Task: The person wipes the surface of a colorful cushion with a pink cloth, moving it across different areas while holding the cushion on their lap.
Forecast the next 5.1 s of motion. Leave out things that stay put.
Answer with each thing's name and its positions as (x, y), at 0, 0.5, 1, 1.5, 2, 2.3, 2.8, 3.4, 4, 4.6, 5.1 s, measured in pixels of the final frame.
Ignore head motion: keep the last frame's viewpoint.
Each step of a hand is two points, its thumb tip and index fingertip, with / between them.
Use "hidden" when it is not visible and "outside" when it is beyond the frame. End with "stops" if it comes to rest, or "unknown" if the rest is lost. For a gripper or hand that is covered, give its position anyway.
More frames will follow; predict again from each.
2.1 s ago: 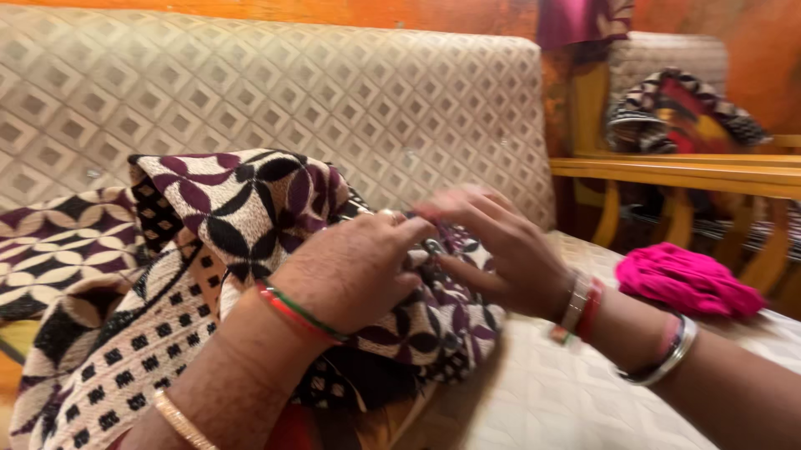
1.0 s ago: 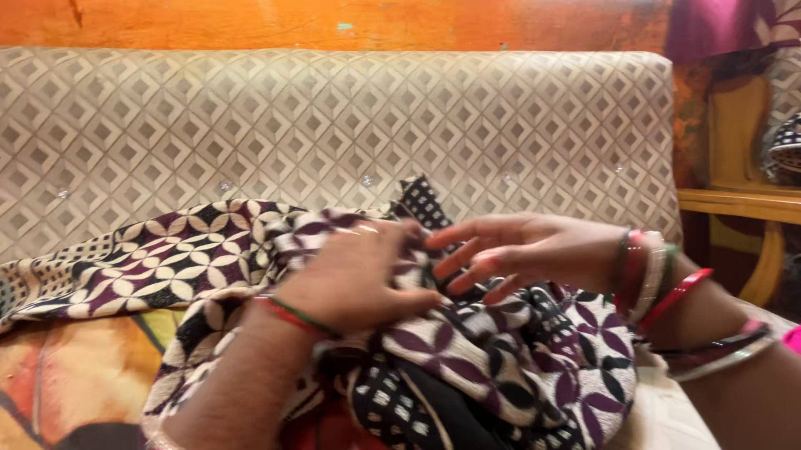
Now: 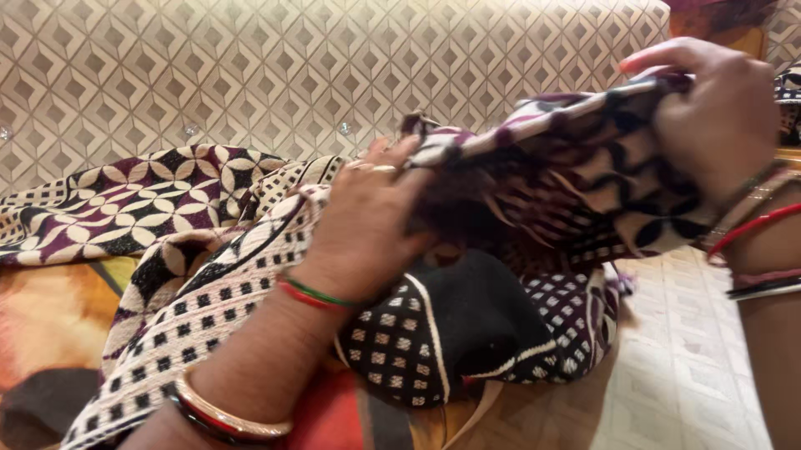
black, purple and cream patterned sofa cover: (438, 262) (433, 271) (435, 264) (442, 258) (429, 277) (467, 235) (419, 258) (411, 237) (409, 238) (384, 244) (415, 236)
left hand: (436, 232)/(435, 153) (392, 196)/(401, 133) (437, 199)/(434, 132) (423, 205)/(414, 116) (420, 185)/(423, 177) (445, 208)/(407, 135) (393, 191)/(385, 170) (372, 170)/(373, 158) (413, 192)/(408, 171) (342, 158)/(319, 139) (428, 218)/(421, 186)
right hand: (662, 92)/(629, 66) (512, 178)/(497, 117) (515, 133)/(502, 117) (540, 122)/(523, 68) (476, 194)/(473, 163) (585, 74)/(573, 73) (449, 214)/(415, 107) (530, 146)/(530, 115) (427, 160)/(395, 117) (514, 246)/(504, 191) (463, 132)/(473, 100)

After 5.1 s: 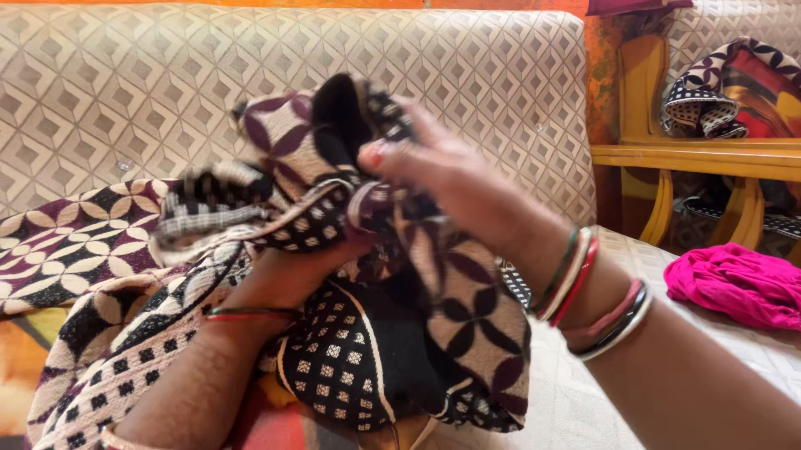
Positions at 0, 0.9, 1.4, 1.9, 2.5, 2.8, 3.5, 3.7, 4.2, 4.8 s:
black, purple and cream patterned sofa cover: (357, 262) (294, 224) (344, 196) (406, 237) (356, 264) (381, 208) (377, 246) (407, 222) (475, 206) (404, 231)
left hand: (367, 244)/(361, 211) (268, 180)/(312, 176) (406, 218)/(409, 197) (344, 286)/(350, 251) (295, 277)/(288, 265) (276, 182)/(269, 159) (383, 255)/(384, 191) (382, 302)/(392, 151) (366, 288)/(356, 231) (328, 207)/(343, 180)
right hand: (388, 158)/(402, 124) (360, 279)/(355, 126) (432, 163)/(442, 131) (501, 174)/(507, 142) (452, 253)/(436, 196) (478, 165)/(469, 151) (404, 217)/(412, 196) (460, 190)/(454, 182) (505, 178)/(494, 183) (466, 195)/(465, 173)

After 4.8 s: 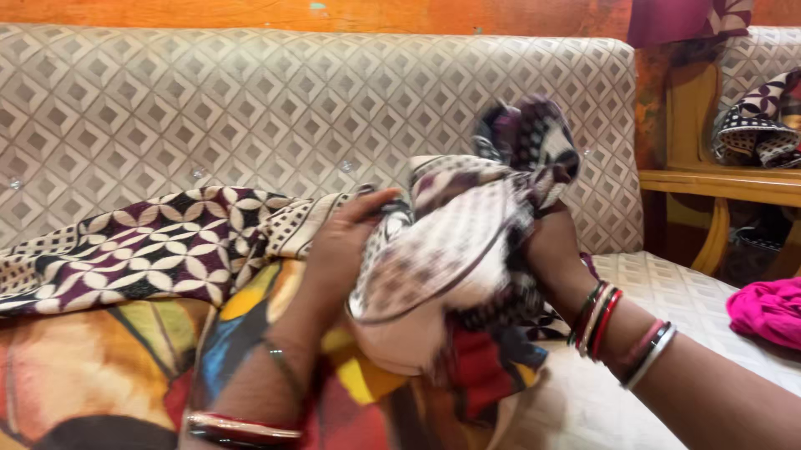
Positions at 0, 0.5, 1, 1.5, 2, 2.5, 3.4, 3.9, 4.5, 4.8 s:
black, purple and cream patterned sofa cover: (463, 244) (298, 262) (16, 362) (57, 346) stops
colorful feather-print cushion: (357, 381) (357, 381) (357, 381) (389, 368) (401, 355) (389, 347) (401, 365) (403, 371) (412, 359) (436, 348)
left hand: (383, 217)/(399, 192) (173, 121)/(163, 77) (101, 119)/(8, 99) (298, 154)/(267, 116) (440, 298)/(447, 276) (387, 273)/(376, 253) (308, 249)/(299, 270) (319, 258)/(299, 249) (348, 221)/(321, 218) (377, 190)/(352, 207)
right hand: (512, 211)/(511, 190) (322, 193)/(320, 175) (159, 324)/(163, 303) (368, 319)/(346, 291) (458, 281)/(445, 258) (473, 278)/(467, 276) (472, 271)/(475, 283) (464, 274)/(460, 264) (470, 263)/(457, 235) (507, 201)/(495, 179)

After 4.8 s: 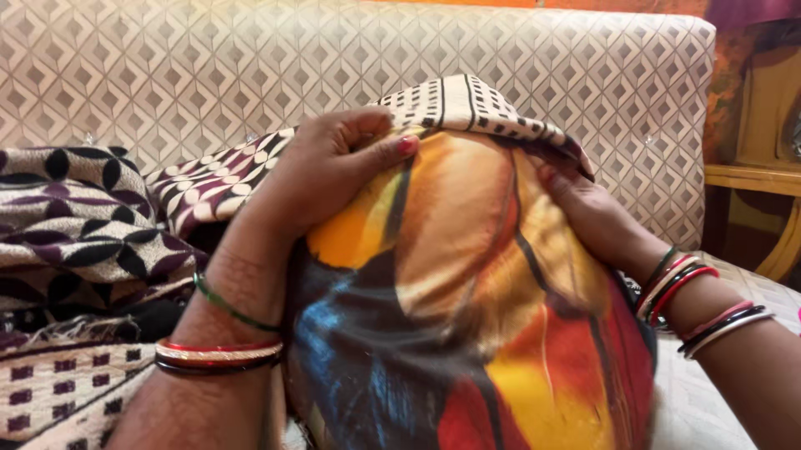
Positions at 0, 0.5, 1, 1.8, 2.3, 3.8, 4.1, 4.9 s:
black, purple and cream patterned sofa cover: (244, 175) (231, 177) (215, 199) (256, 217) stops
colorful feather-print cushion: (463, 312) (482, 294) (462, 318) (416, 300) (548, 191) (482, 253) (485, 254) (470, 252)
left hand: (412, 146)/(385, 164) (432, 133)/(385, 162) (373, 180)/(355, 187) (285, 132)/(310, 124) (396, 181)/(404, 173) (376, 199)/(354, 177) (387, 219)/(377, 195) (482, 264)/(481, 216)
right hand: (546, 171)/(534, 148) (525, 109)/(518, 110) (518, 252)/(517, 253) (551, 244)/(540, 274) (737, 144)/(718, 155) (605, 240)/(585, 248) (611, 239)/(588, 245) (530, 278)/(527, 220)

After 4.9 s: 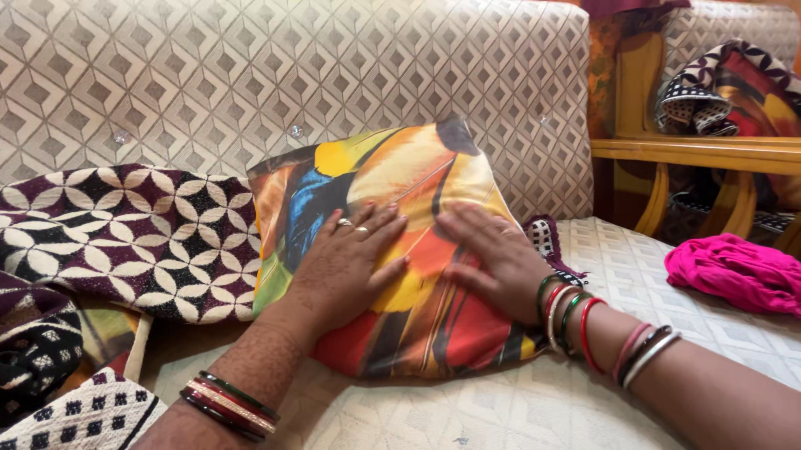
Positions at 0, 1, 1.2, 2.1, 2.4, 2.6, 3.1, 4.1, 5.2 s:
colorful feather-print cushion: (394, 252) (401, 255) (393, 250) (393, 251) (398, 247) (419, 245) (424, 272) (423, 266) (468, 286)
pink cloth: (736, 271) (736, 271) (736, 271) (736, 271) (736, 271) (736, 271) (750, 269) (490, 235) (464, 215)
left hand: (403, 264)/(399, 217) (347, 223)/(337, 220) (349, 209)/(336, 206) (280, 224)/(256, 229) (281, 220)/(273, 236) (265, 194)/(281, 214) (327, 203)/(301, 183) (298, 205)/(271, 216) (349, 245)/(332, 287)
right hand: (450, 273)/(443, 217) (513, 239)/(506, 252) (508, 238)/(502, 253) (483, 241)/(497, 208) (494, 235)/(503, 209) (535, 208)/(518, 209) (656, 261)/(678, 239) (496, 245)/(483, 202) (485, 250)/(466, 234)

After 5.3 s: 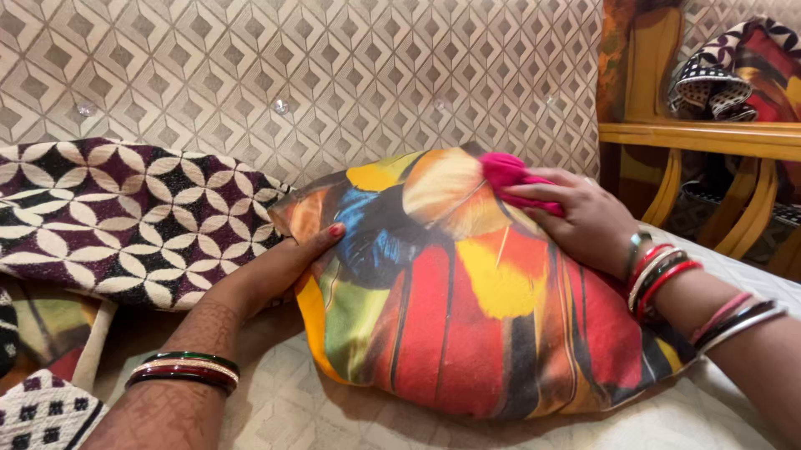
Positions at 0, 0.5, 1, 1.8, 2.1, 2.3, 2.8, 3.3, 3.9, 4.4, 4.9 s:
colorful feather-print cushion: (463, 278) (468, 262) (449, 272) (449, 272) (450, 273) (452, 274) (447, 269) (448, 269) (448, 271) (451, 270) (467, 251)
pink cloth: (519, 184) (406, 344) (498, 207) (496, 208) (493, 208) (493, 210) (493, 208) (492, 211) (491, 210) (493, 213) (522, 194)
left hand: (336, 232)/(344, 272) (337, 233)/(349, 274) (329, 226)/(316, 258) (259, 205)/(274, 217) (278, 221)/(281, 224) (281, 218)/(285, 221) (314, 262)/(324, 245) (328, 251)/(328, 250) (306, 232)/(315, 252) (331, 277)/(341, 266) (359, 197)/(346, 202)
right hand: (524, 214)/(506, 192) (403, 393)/(374, 371) (501, 240)/(488, 208) (500, 241)/(487, 208) (498, 241)/(486, 207) (499, 241)/(487, 208) (501, 240)/(487, 206) (501, 240)/(487, 207) (500, 239)/(486, 206) (502, 240)/(487, 208) (527, 214)/(517, 183)

